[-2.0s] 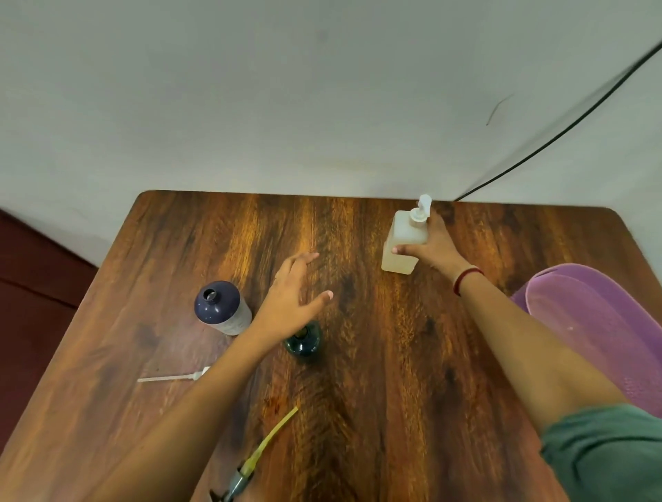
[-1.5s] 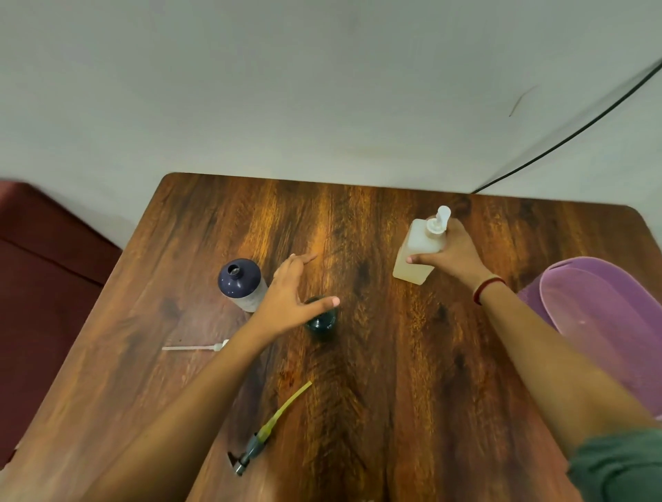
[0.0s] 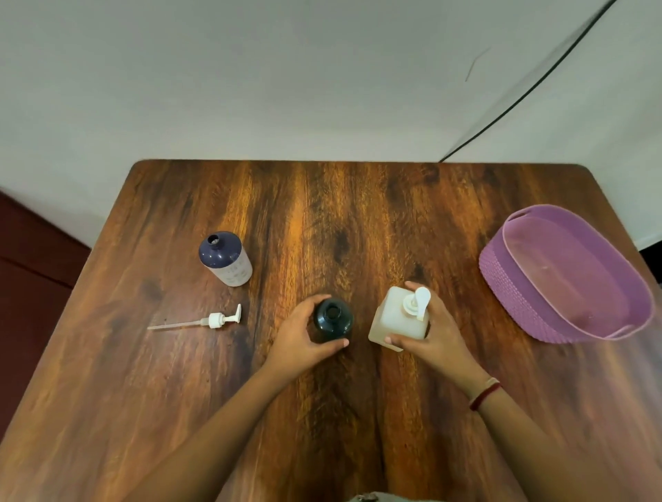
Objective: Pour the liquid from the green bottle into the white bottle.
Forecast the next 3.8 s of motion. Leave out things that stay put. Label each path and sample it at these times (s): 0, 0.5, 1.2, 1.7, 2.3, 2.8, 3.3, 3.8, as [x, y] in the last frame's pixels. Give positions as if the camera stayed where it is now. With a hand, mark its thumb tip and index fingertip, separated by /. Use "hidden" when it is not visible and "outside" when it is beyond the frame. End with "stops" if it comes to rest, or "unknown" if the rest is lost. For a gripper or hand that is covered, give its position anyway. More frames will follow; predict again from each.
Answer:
dark green bottle: [332, 320] [341, 326] [336, 394] [338, 435] [351, 483] [345, 490] [357, 456] [361, 436]
white rectangular pump bottle: [399, 318] [399, 325] [406, 431] [407, 462] [406, 473] [406, 473] [406, 470] [404, 456]
left hand: [349, 341]/[331, 298] [355, 351]/[345, 301] [350, 416]/[342, 359] [361, 465]/[345, 394] outside/[343, 433] outside/[338, 454] [381, 477]/[357, 425] [386, 458]/[368, 408]
right hand: [386, 338]/[404, 286] [387, 337]/[405, 284] [395, 432]/[414, 378] [396, 458]/[413, 404] [447, 481]/[462, 404] [443, 414]/[421, 391] [428, 427]/[421, 414] [429, 401]/[425, 412]

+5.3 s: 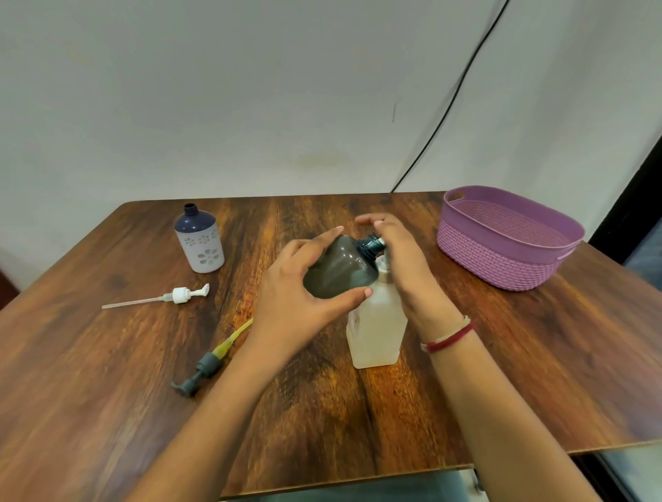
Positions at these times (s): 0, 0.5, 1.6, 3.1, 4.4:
left hand: [370, 292]/[342, 224] [379, 293]/[344, 222] [367, 286]/[338, 237] [373, 286]/[332, 233] [368, 284]/[340, 236]
right hand: [376, 224]/[352, 221] [393, 199]/[355, 229] [382, 224]/[368, 226] [374, 219]/[359, 214] [384, 226]/[369, 230]

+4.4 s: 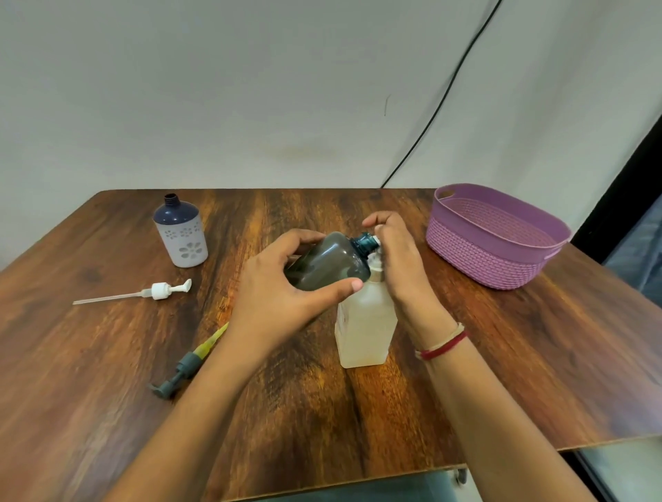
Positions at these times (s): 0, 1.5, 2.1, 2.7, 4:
right hand: [377, 221]/[361, 225] [388, 194]/[359, 208] [381, 196]/[354, 205] [371, 220]/[359, 206] [370, 205]/[348, 208]

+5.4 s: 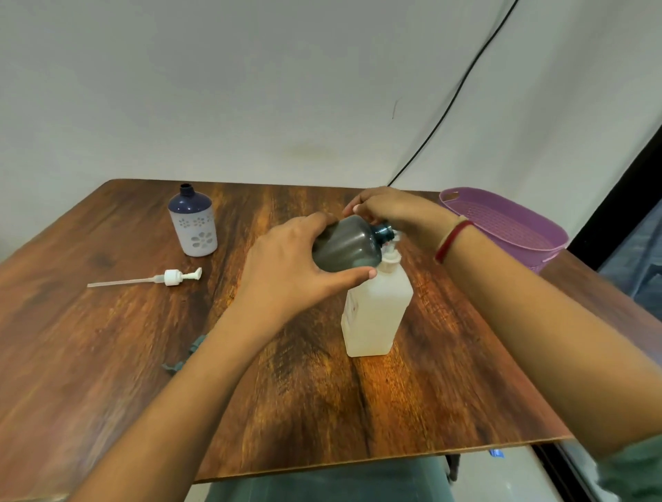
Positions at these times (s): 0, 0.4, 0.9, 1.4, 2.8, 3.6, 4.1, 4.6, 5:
right hand: [358, 212]/[339, 214] [358, 202]/[347, 210] [358, 209]/[345, 214] [357, 219]/[344, 215] [355, 214]/[343, 220] [354, 212]/[340, 221] [354, 207]/[343, 214] [354, 213]/[344, 221] [357, 213]/[351, 227]

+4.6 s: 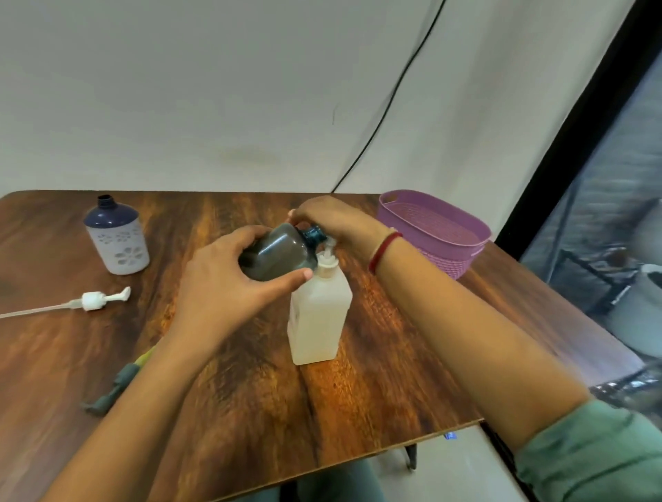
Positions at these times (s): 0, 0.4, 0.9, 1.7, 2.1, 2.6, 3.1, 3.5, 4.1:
dark green bottle: [277, 254] [276, 255] [274, 262] [276, 256] [277, 260] [272, 260] [280, 267] [279, 252] [277, 258]
white rectangular pump bottle: [319, 315] [318, 315] [319, 314] [319, 312] [318, 314] [319, 313] [328, 306] [329, 294] [329, 294]
left hand: [311, 270]/[280, 228] [310, 273]/[279, 233] [310, 279]/[277, 237] [309, 272]/[273, 232] [308, 279]/[273, 237] [303, 277]/[272, 234] [315, 280]/[277, 244] [318, 265]/[273, 234] [306, 282]/[265, 238]
right hand: [291, 220]/[281, 228] [294, 220]/[288, 234] [296, 236]/[292, 244] [304, 230]/[305, 242] [298, 222]/[301, 235] [304, 236]/[296, 239] [288, 221]/[277, 240] [298, 241]/[288, 252] [304, 232]/[291, 241]

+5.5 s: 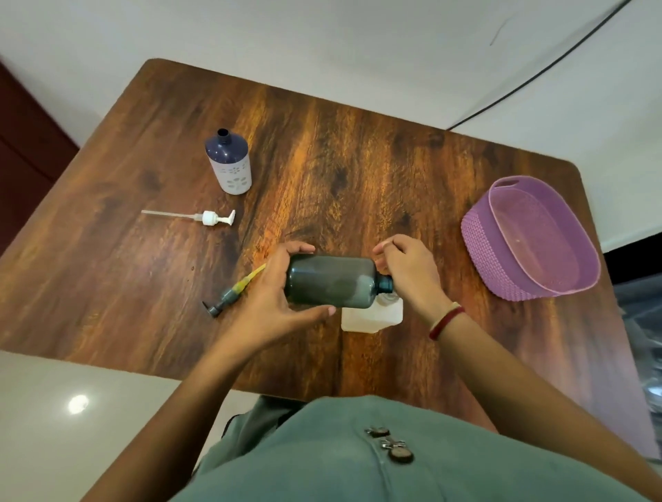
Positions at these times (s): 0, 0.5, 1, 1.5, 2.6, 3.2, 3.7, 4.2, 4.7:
left hand: [334, 306]/[316, 247] [331, 313]/[316, 257] [330, 303]/[312, 242] [294, 250]/[317, 258] [294, 242]/[316, 258] [293, 241]/[307, 257] [296, 242]/[311, 260] stops
right hand: [389, 242]/[374, 252] [389, 246]/[372, 254] [388, 246]/[371, 254] [399, 249]/[380, 247] [398, 253]/[387, 235] [395, 253]/[382, 238] [395, 249]/[381, 240] [389, 244]/[379, 240] [393, 245]/[379, 245]

